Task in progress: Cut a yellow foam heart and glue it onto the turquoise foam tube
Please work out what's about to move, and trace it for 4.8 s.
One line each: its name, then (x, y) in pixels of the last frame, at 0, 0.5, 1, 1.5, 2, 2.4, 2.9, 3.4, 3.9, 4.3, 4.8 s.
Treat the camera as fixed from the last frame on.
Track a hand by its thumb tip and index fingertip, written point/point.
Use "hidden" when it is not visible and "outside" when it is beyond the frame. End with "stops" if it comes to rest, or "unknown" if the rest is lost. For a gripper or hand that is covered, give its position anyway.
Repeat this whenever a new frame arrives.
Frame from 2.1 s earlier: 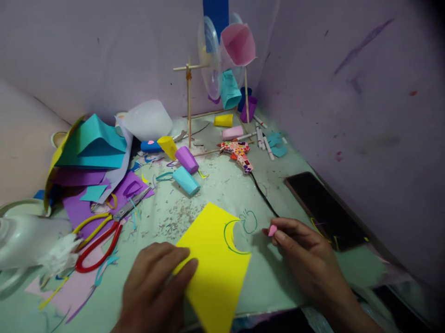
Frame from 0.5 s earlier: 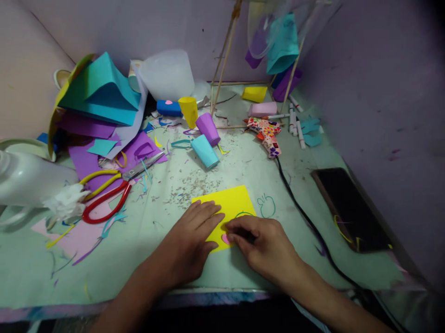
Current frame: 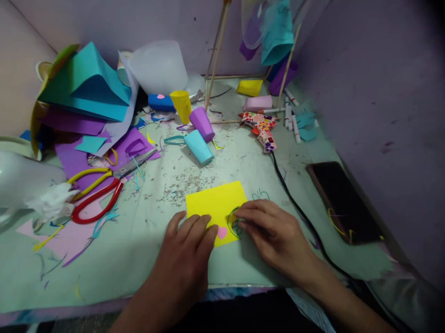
small pink foam heart: (222, 232) (222, 232) (222, 232) (222, 232) (222, 232) (222, 232) (230, 226) (225, 231) (226, 230) (225, 229) (222, 229)
left hand: (206, 246)/(220, 233) (184, 222)/(207, 209) (192, 222)/(196, 196) (197, 237)/(212, 219) (207, 241)/(209, 217) (206, 249)/(219, 230) (215, 252)/(220, 233) (204, 253)/(221, 237) (205, 252)/(220, 232) (205, 254)/(220, 232) (209, 247)/(217, 232)
right hand: (245, 221)/(230, 216) (240, 230)/(232, 218) (234, 226)/(233, 219) (238, 219)/(231, 213) (235, 221)/(232, 212) (236, 221)/(232, 212) (230, 224)/(227, 217) (226, 222)/(218, 229) (229, 221)/(220, 227) (229, 220)/(221, 226) (235, 218)/(225, 219)

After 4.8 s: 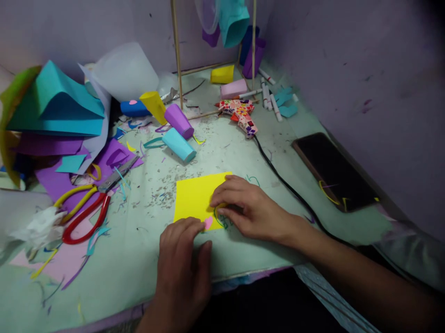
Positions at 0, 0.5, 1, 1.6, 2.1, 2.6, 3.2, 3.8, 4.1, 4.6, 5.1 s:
left hand: (201, 243)/(206, 226) (204, 248)/(210, 228) (195, 241)/(202, 227) (196, 242)/(204, 228) (197, 246)/(210, 224) (195, 246)/(211, 224) (195, 247)/(208, 224) (200, 238)/(205, 219) (200, 238)/(203, 218) (201, 238)/(203, 218) (197, 243)/(209, 224)
right hand: (222, 209)/(211, 212) (215, 223)/(217, 224) (217, 218)/(215, 223) (215, 219)/(218, 223) (215, 219)/(220, 224) (236, 220)/(225, 217) (233, 230)/(215, 225) (216, 221)/(214, 220) stops

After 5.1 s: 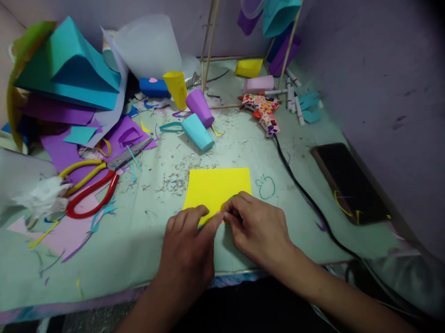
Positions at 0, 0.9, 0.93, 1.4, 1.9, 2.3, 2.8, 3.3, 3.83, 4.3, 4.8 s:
left hand: (207, 233)/(222, 217) (206, 236)/(222, 216) (207, 236)/(222, 216) (209, 226)/(223, 217) (213, 217)/(218, 212) (213, 213)/(215, 222) (214, 211)/(217, 220) (215, 210)/(217, 219) (215, 211)/(218, 219) (216, 211)/(218, 219) (214, 232)/(228, 223)
right hand: (228, 213)/(226, 215) (240, 228)/(225, 217) (239, 229)/(224, 217) (242, 216)/(230, 212) (242, 217)/(229, 213) (242, 216)/(231, 215) (242, 214)/(231, 215) (243, 215)/(231, 215) (243, 215)/(231, 214) (242, 218)/(227, 219) (240, 223)/(227, 220)

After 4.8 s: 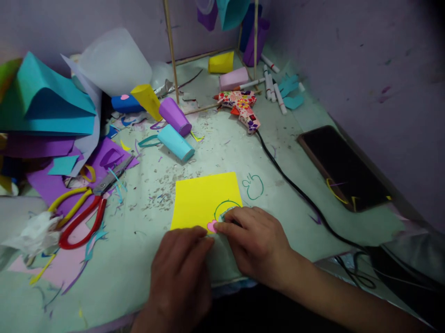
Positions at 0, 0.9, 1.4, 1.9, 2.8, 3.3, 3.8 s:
left hand: (200, 246)/(213, 235) (205, 252)/(218, 234) (196, 236)/(202, 224) (195, 237)/(204, 225) (204, 256)/(220, 241) (205, 252)/(220, 239) (206, 251)/(219, 234)
right hand: (228, 232)/(216, 230) (223, 229)/(212, 224) (222, 228)/(212, 224) (218, 222)/(218, 226) (216, 221)/(218, 224) (233, 228)/(217, 223) (227, 230)/(211, 225)

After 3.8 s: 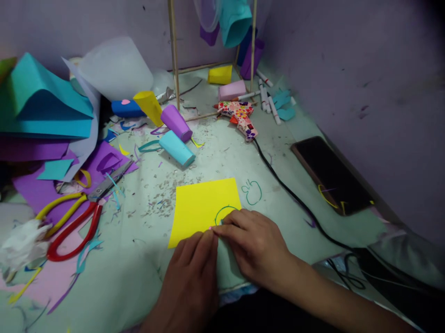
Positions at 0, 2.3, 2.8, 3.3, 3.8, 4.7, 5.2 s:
white marker with green tip: (274, 110) (271, 111) (342, 67) (282, 219) (241, 242) (229, 209) (213, 211)
right hand: (229, 235)/(213, 230) (268, 102)/(271, 98) (327, 70)/(307, 63) (253, 207)/(241, 211) (230, 243)/(224, 243) (204, 221)/(202, 223) (197, 230)/(204, 235)

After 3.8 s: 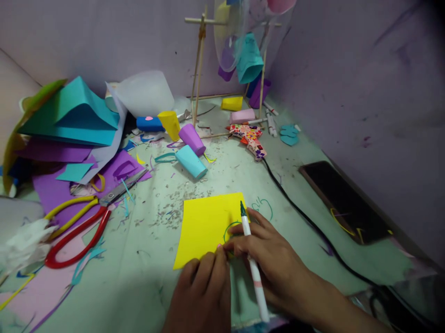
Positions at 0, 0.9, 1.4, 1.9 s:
white marker with green tip: (254, 264) (249, 222) (229, 224) (227, 225)
left hand: (223, 284)/(230, 262) (233, 282)/(233, 265) (236, 284)/(233, 269) (237, 282)/(236, 273)
right hand: (242, 264)/(236, 262) (219, 234)/(216, 236) (212, 243)/(215, 251) (209, 244)/(213, 251)

